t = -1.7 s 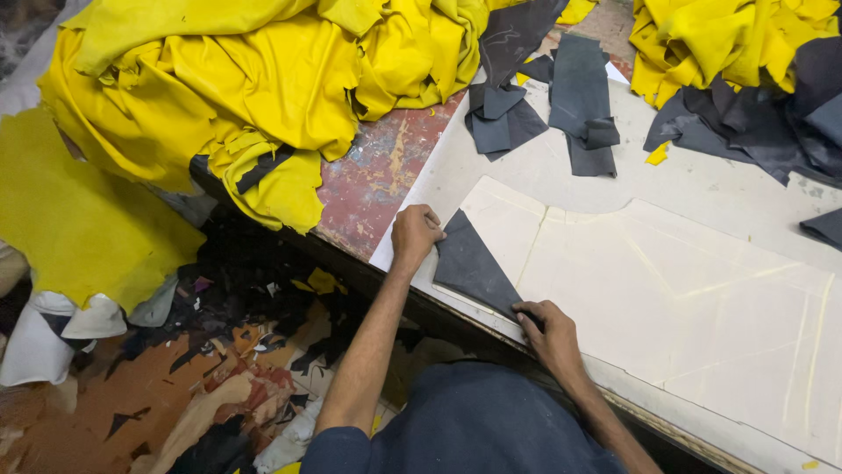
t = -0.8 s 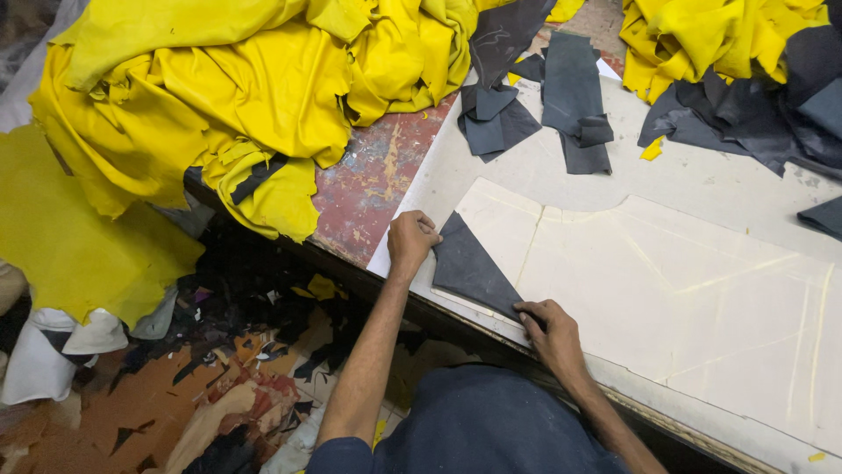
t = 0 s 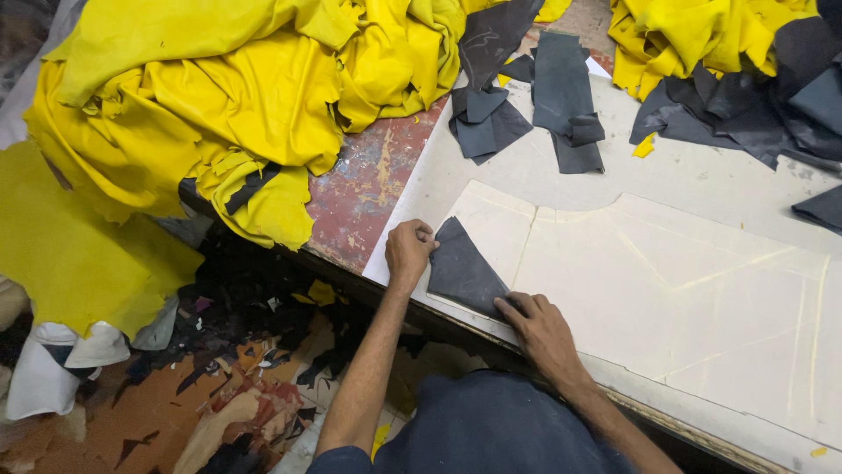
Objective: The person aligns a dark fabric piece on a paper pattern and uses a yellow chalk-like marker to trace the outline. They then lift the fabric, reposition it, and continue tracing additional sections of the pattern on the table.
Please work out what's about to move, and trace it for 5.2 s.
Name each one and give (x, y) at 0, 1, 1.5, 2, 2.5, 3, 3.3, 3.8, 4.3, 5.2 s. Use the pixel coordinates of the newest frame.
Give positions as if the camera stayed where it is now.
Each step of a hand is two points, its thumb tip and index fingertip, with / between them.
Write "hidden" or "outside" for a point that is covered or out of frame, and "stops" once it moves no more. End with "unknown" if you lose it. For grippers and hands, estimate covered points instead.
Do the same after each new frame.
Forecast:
left hand: (436, 243)/(430, 235) (430, 241)/(427, 235) (430, 242)/(427, 236) (428, 243)/(426, 237) (425, 245)/(423, 239) (425, 246)/(423, 240) (425, 246)/(422, 239) (425, 246)/(422, 239) (442, 247)/(452, 230) (492, 267)/(459, 239)
right hand: (519, 318)/(499, 298) (533, 337)/(519, 316) (529, 339)/(518, 320) (530, 341)/(518, 321) (527, 344)/(518, 323) (528, 343)/(518, 325) (526, 344)/(515, 327) (523, 346)/(511, 330) (526, 350)/(515, 328) (537, 351)/(520, 325)

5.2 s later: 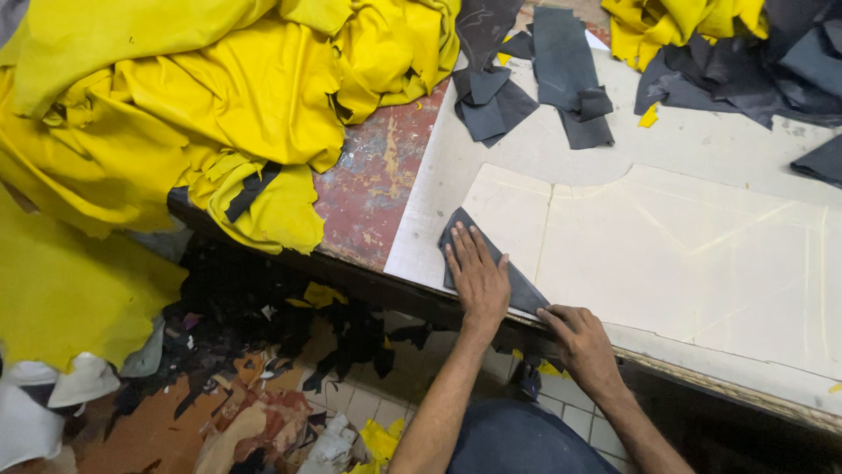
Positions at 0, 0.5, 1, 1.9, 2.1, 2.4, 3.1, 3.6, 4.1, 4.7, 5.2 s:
small dark triangular fabric piece: (487, 267) (468, 273) (448, 271) (455, 271) (456, 267) (457, 263) (456, 261) (459, 262) (455, 257) (445, 282) (353, 448)
yellow tailor's chalk: hidden outside outside hidden hidden hidden hidden hidden hidden (677, 277) (674, 283)
left hand: (507, 255)/(471, 229) (470, 259)/(443, 233) (460, 261)/(435, 236) (461, 251)/(434, 225) (460, 250)/(435, 223) (461, 247)/(436, 219) (463, 244)/(437, 217) (463, 246)/(435, 220) (463, 245)/(436, 217) (400, 268)/(391, 263) (356, 469)/(344, 459)
right hand: (560, 335)/(541, 311) (596, 374)/(580, 351) outside (524, 302)/(516, 279) (522, 304)/(515, 283) (523, 305)/(515, 283) (476, 248)/(468, 230) (436, 198)/(428, 183) (522, 297)/(512, 285) (689, 288)/(689, 270) (683, 294)/(686, 274)

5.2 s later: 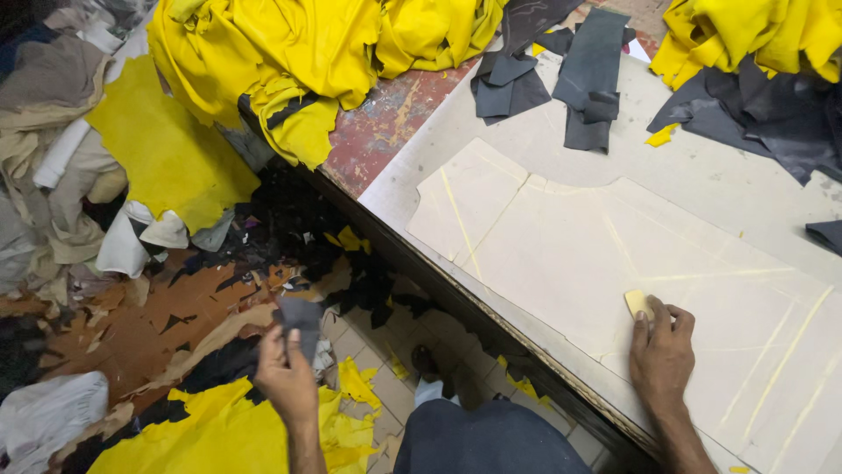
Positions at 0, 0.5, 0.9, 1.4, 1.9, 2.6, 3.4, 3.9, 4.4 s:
small dark triangular fabric piece: (299, 323) (500, 361) (455, 255) (457, 224) stops
left hand: (294, 337)/(289, 328) (481, 339)/(487, 330) (437, 220)/(438, 216) (446, 193)/(440, 185) (443, 192)/(438, 184) (443, 190)/(438, 183) (443, 192)/(439, 185) stops
right hand: (640, 315)/(652, 298) (517, 401)/(520, 331) (489, 294)/(487, 299) (489, 262)/(493, 277) (504, 264)/(507, 277) (503, 273)/(507, 283) (500, 277)/(503, 289) stops

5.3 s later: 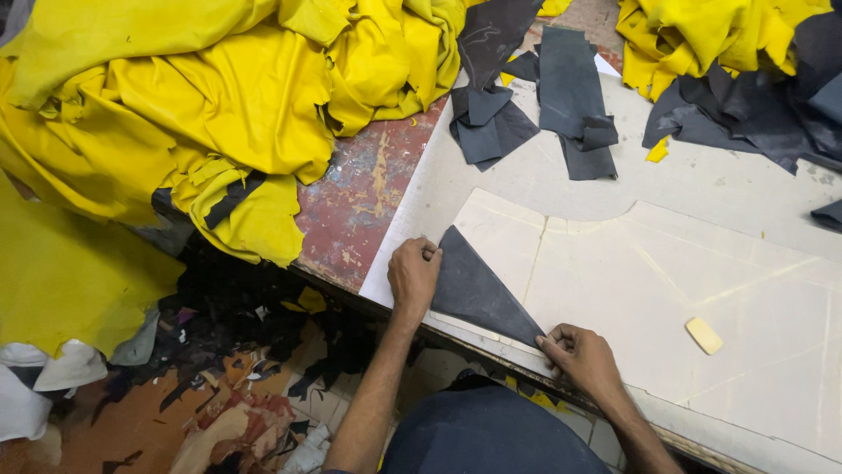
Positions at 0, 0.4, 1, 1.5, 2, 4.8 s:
small dark triangular fabric piece: (474, 288) (472, 287) (516, 320) (512, 321) (591, 327) (504, 20)
dark grey fabric strip: (574, 97) (574, 97) (574, 97) (574, 97) (574, 97) (602, 99)
left hand: (439, 251)/(431, 253) (438, 251)/(431, 253) (494, 299)/(490, 296) (492, 274)/(488, 270) (577, 274)/(573, 265) (608, 173)/(596, 143)
right hand: (539, 344)/(547, 356) (539, 343)/(546, 355) (553, 354)/(557, 369) (582, 370)/(578, 367) (689, 397)/(676, 402) (695, 354)/(688, 340)

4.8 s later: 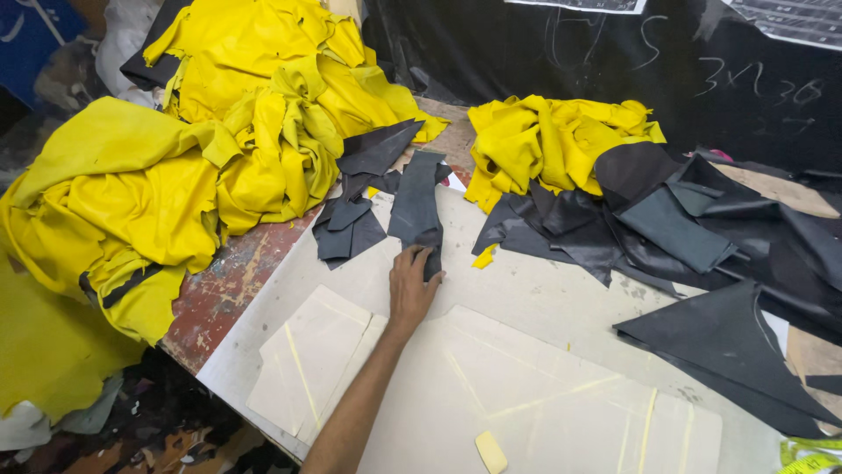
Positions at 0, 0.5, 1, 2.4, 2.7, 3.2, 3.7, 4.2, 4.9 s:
large dark pointed fabric panel: (533, 237) (533, 237) (533, 237) (534, 228) (542, 229) (529, 242) (522, 242) (541, 241) (531, 260)
left hand: (439, 273)/(425, 247) (429, 279)/(422, 258) (462, 277)/(453, 257) (512, 230)/(484, 213) (512, 232)/(496, 227) (502, 264)/(487, 244) (510, 273)/(507, 254) (503, 278)/(507, 276) (492, 324)/(506, 318)
right hand: (568, 470)/(567, 452) outside (699, 385)/(697, 350) (653, 340)/(637, 307) (626, 301)/(612, 266) (566, 252)/(561, 234) (550, 262)/(552, 231) (639, 176)/(632, 177) (593, 214)/(572, 201)

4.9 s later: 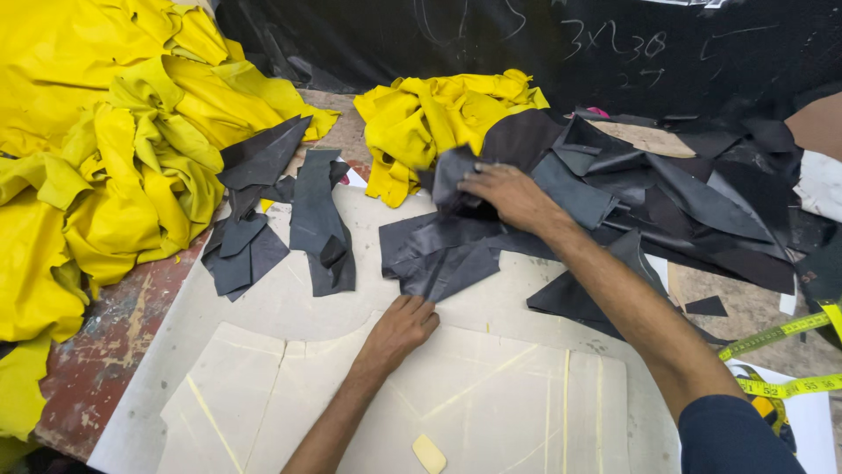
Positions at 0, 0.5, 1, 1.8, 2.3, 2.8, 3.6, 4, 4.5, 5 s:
large dark pointed fabric panel: (443, 250) (429, 262) (461, 320) outside (462, 400) (469, 408) (419, 402) (421, 385) (414, 377) (428, 372)
left hand: (418, 324)/(430, 315) (396, 321)/(392, 293) (425, 360)/(434, 343) outside (373, 371)/(355, 355) (378, 384)/(365, 361) (371, 387)/(355, 347) stops
right hand: (492, 194)/(471, 184) (474, 295)/(454, 282) (508, 391)/(484, 373) (546, 441)/(527, 413) (551, 386)/(549, 359) (486, 472)/(491, 437) (444, 469)/(436, 449) (450, 423)/(479, 391) (463, 410)/(487, 380) (524, 379)/(554, 359)

